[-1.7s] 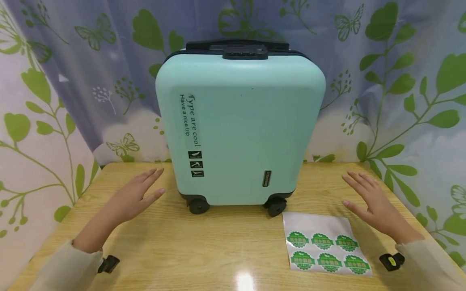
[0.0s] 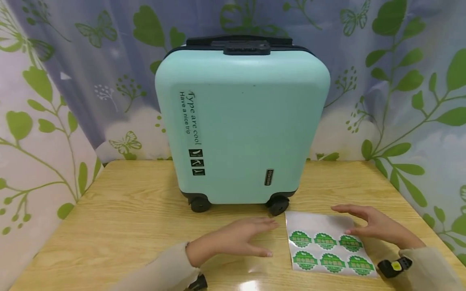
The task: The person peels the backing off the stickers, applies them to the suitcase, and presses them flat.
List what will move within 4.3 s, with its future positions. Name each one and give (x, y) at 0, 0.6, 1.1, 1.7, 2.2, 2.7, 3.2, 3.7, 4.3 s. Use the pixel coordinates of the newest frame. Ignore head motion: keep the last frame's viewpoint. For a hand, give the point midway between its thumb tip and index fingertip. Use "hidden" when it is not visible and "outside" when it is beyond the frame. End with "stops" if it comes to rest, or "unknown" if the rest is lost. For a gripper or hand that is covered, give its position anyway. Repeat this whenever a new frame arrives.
white sheet of green stickers: (328, 242) (328, 242) (328, 242) (325, 243) (316, 248) (301, 253) (277, 254) (263, 253) (249, 253)
round green sticker: (300, 238) (300, 238) (300, 239) (298, 239) (289, 244) (273, 251) (251, 252) (237, 251) (224, 252)
left hand: (274, 232) (300, 229) (307, 231) (299, 239) (288, 244) (272, 251) (251, 251) (239, 249) (224, 243)
right hand: (333, 215) (333, 216) (333, 218) (331, 225) (323, 231) (307, 236) (286, 236) (274, 236) (260, 234)

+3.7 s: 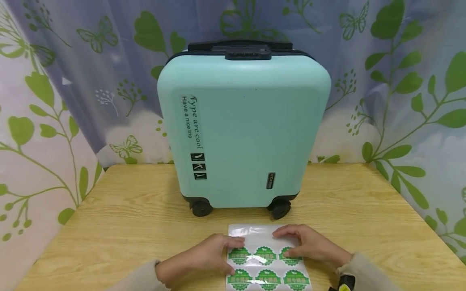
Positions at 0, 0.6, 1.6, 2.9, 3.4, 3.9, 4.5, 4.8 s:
white sheet of green stickers: (266, 257) (251, 257) (247, 256) (245, 255) (244, 255) (244, 254) (251, 253) (257, 248)
round green sticker: (240, 255) (225, 256) (221, 256) (220, 255) (219, 253) (219, 252) (226, 251) (231, 248)
left hand: (241, 253) (226, 247) (221, 243) (210, 232) (213, 230) (217, 232) (224, 230) (227, 228)
right hand: (276, 239) (263, 238) (258, 237) (230, 245) (230, 245) (230, 245) (231, 238) (233, 232)

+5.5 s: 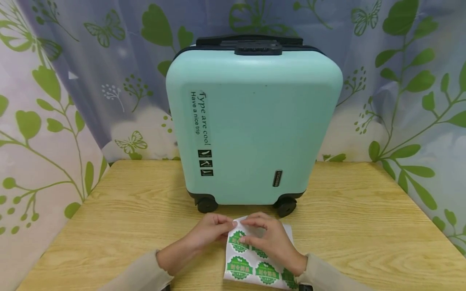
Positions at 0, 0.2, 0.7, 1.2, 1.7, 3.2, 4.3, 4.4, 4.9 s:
left hand: (237, 221) (238, 222) (239, 227) (239, 230) (237, 231) (239, 230) (238, 226) (237, 227) (234, 226)

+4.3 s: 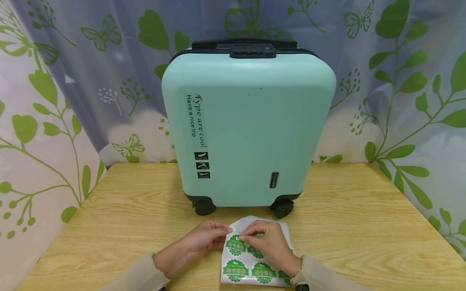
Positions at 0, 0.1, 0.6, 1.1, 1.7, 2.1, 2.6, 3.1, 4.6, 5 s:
round green sticker: (235, 245) (235, 245) (234, 246) (235, 248) (236, 250) (237, 249) (237, 251) (240, 251) (245, 247) (246, 247)
left hand: (235, 228) (235, 229) (231, 228) (231, 227) (230, 230) (230, 229) (228, 230) (228, 230) (223, 229) (222, 225)
right hand: (238, 232) (238, 232) (238, 232) (239, 234) (240, 235) (242, 234) (243, 236) (245, 237) (250, 233) (251, 233)

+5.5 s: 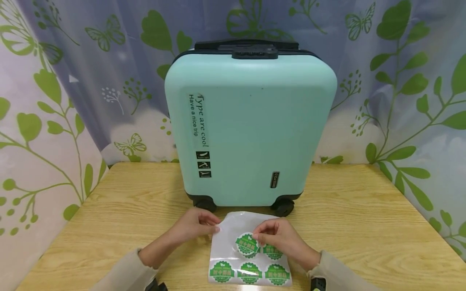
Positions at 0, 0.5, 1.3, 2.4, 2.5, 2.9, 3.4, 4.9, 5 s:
round green sticker: (248, 244) (251, 232) (254, 194) (257, 173) (257, 173) (258, 170) (256, 164) (253, 123) (253, 120)
left hand: (220, 223) (218, 219) (230, 196) (246, 171) (246, 171) (246, 168) (244, 164) (239, 127) (240, 125)
right hand: (252, 231) (257, 221) (261, 185) (264, 164) (263, 163) (264, 161) (269, 155) (265, 128) (265, 125)

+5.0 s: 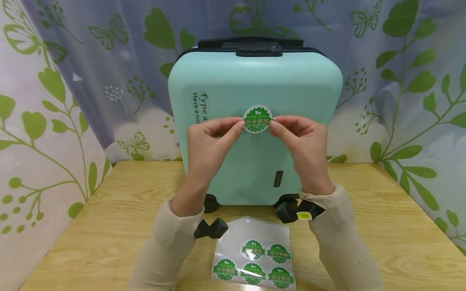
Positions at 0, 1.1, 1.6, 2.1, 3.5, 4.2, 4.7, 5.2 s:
round green sticker: (257, 119) (255, 103) stops
left hand: (243, 123) (243, 107) stops
right hand: (269, 124) (269, 108) stops

